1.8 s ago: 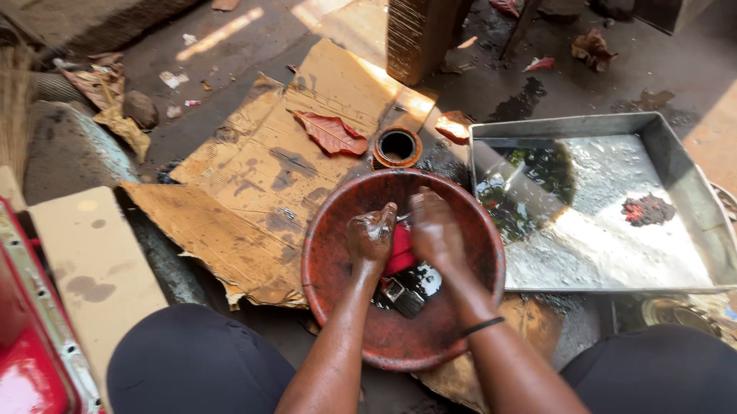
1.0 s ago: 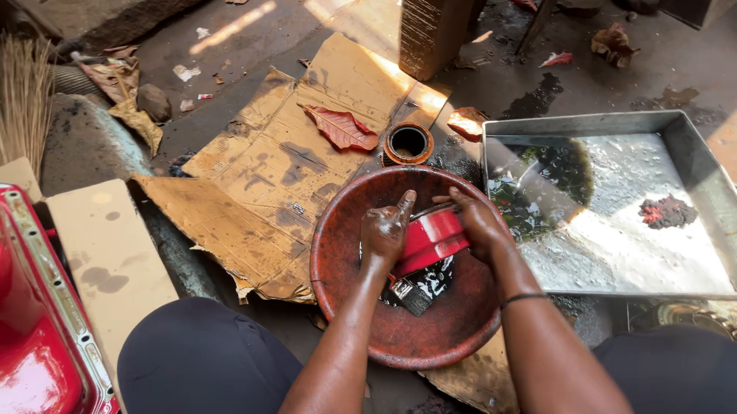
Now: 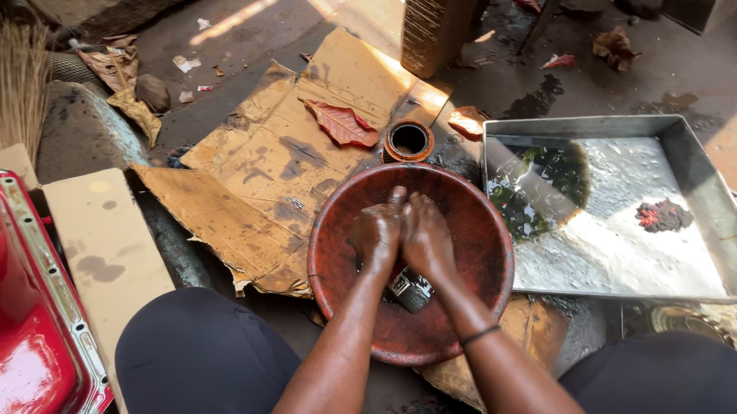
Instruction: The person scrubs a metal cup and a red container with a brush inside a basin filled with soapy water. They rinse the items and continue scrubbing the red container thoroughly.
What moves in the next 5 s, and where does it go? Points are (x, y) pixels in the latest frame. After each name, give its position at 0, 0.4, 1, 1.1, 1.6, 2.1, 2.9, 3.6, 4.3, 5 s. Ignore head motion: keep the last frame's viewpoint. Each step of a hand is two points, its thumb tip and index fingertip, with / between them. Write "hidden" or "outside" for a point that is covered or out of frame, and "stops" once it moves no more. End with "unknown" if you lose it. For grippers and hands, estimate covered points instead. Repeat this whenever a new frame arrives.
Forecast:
red metal cup-shaped container: (430, 227) (431, 223) (402, 212) (405, 218) (406, 217) (421, 216) (408, 195) (422, 223) (392, 201) (397, 223)
left hand: (396, 191)/(387, 225) (403, 194)/(394, 216) (377, 188)/(383, 223) (385, 187)/(386, 221) (380, 188)/(395, 201) (387, 186)/(399, 195) (388, 172)/(394, 201) (404, 188)/(402, 209) (369, 173)/(382, 196) (381, 188)/(386, 189)
right hand: (408, 210)/(416, 192) (454, 207)/(444, 201) (416, 217)/(430, 197) (424, 201)/(432, 177) (433, 193)/(440, 172) (456, 196)/(458, 172) (407, 235)/(415, 207) (454, 184)/(443, 181) (421, 223)/(436, 217) (390, 253)/(404, 220)

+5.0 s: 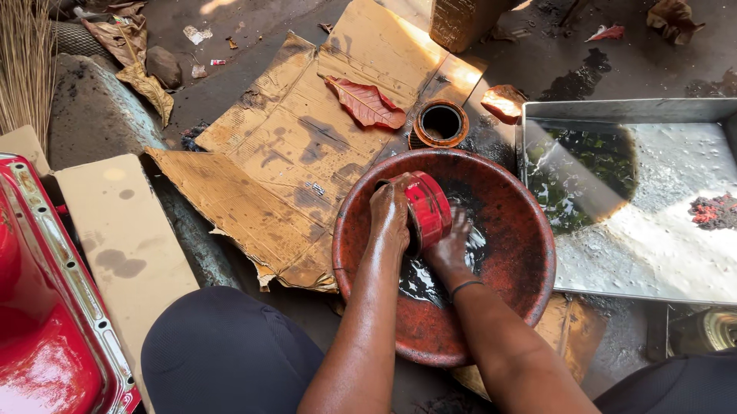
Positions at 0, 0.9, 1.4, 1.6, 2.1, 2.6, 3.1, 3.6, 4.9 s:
red metal cup-shaped container: (425, 212) (433, 211) (441, 213) (438, 218) (412, 218) (416, 213) (422, 209) stops
left hand: (408, 174)/(413, 175) (446, 226)/(449, 218) (432, 199)/(405, 187) (425, 199)/(405, 196) (414, 189)/(380, 181) (416, 178)/(396, 175) (425, 172)/(416, 174) (435, 178)/(420, 172) (439, 182)/(420, 174)
right hand: (412, 241)/(428, 207) (443, 191)/(439, 189) (443, 247)/(445, 236) (428, 253)/(434, 244) (441, 243)/(440, 222) (457, 227)/(462, 222) (406, 240)/(402, 218) (407, 235)/(404, 213) (415, 222)/(418, 221)

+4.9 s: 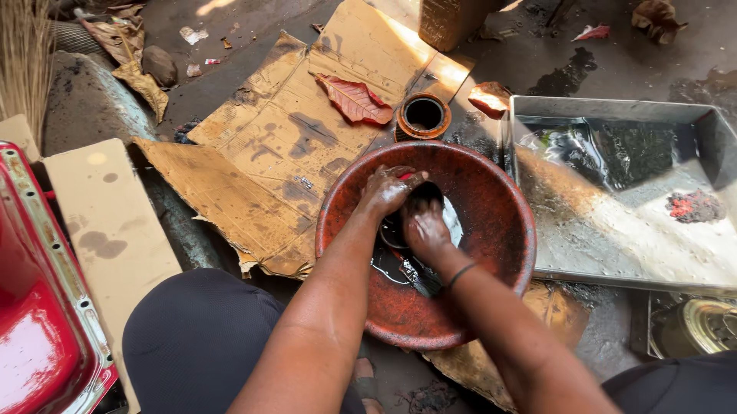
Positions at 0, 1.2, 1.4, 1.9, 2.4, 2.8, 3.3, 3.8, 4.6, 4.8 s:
left hand: (425, 177)/(408, 170) (423, 170)/(413, 172) (423, 176)/(408, 170) (425, 174)/(412, 169) (426, 178)/(411, 170) (423, 172)/(413, 170) (424, 174)/(412, 169) (420, 174)/(409, 171) (418, 185)/(391, 162) (410, 183)/(379, 164)
right hand: (404, 218)/(407, 218) (387, 215)/(384, 217) (388, 231)/(387, 226) (390, 209)/(382, 206) (398, 217)/(400, 209) (396, 192)/(389, 191) (403, 203)/(405, 195) (405, 202)/(403, 188) (440, 216)/(450, 223) (443, 219)/(446, 225)

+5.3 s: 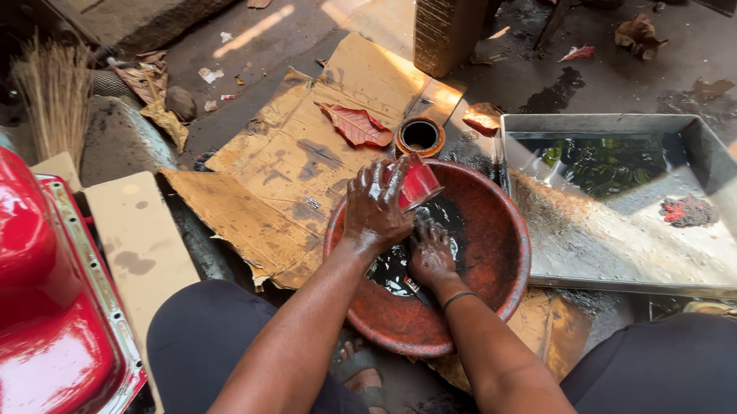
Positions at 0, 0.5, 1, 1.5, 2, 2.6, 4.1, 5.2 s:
red metal cup-shaped container: (413, 186) (389, 203) (416, 218) (432, 216) (428, 199) (429, 196) (432, 194) (428, 189)
left hand: (414, 208)/(401, 157) (367, 188)/(345, 176) (397, 189)/(381, 186) (415, 190)/(405, 179) (408, 178)/(406, 168) (417, 175)/(395, 165) (407, 192)/(399, 165) (401, 188)/(395, 171)
right hand: (415, 248)/(410, 225) (426, 240)/(426, 239) (431, 201)/(427, 179) (425, 215)/(422, 186) (421, 210)/(428, 180) (431, 199)/(437, 193) (435, 196)/(436, 179) (438, 183)/(444, 177)

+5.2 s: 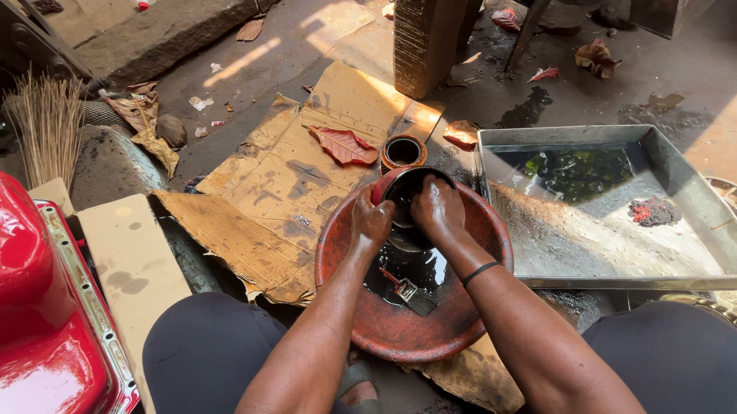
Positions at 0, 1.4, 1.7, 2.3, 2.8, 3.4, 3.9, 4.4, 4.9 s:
red metal cup-shaped container: (413, 201) (409, 192) (412, 195) (408, 189) (406, 187) (414, 173) (407, 180) (413, 176) (387, 164)
left hand: (388, 201)/(381, 186) (385, 199)/(376, 180) (391, 197)/(379, 173) (388, 194)/(373, 172) (387, 192)/(373, 163) (400, 195)/(371, 165) (397, 189)/(367, 161) (401, 200)/(373, 156) (379, 186)/(345, 146)
right hand: (422, 195)/(428, 190) (418, 192)/(426, 188) (417, 195)/(416, 182) (419, 188)/(426, 189) (411, 192)/(408, 177) (423, 178)/(428, 179) (412, 187)/(420, 182) (394, 187)/(384, 195) (413, 172)/(417, 171)

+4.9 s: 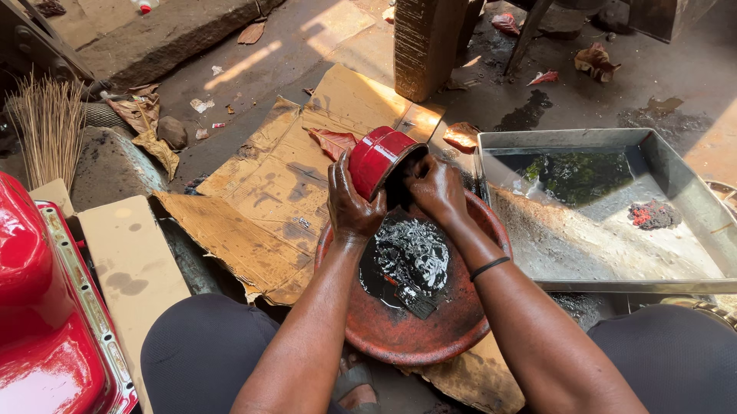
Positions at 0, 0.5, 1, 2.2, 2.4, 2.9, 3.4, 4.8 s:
red metal cup-shaped container: (387, 166) (400, 167) (402, 169) (409, 181) (413, 182) (421, 175) (403, 167) (394, 186)
left hand: (379, 188)/(346, 148) (394, 188)/(362, 144) (387, 187)/(360, 146) (406, 170)/(371, 157) (415, 171)/(377, 158) (424, 190)/(384, 153) (406, 182)/(365, 146) (377, 169)/(358, 165)
right hand: (413, 174)/(417, 173) (410, 211)/(402, 178) (413, 212)/(402, 180) (433, 162)/(438, 158) (434, 169)/(447, 166) (415, 201)/(410, 215) (428, 234)/(425, 224) (409, 267)/(410, 249)

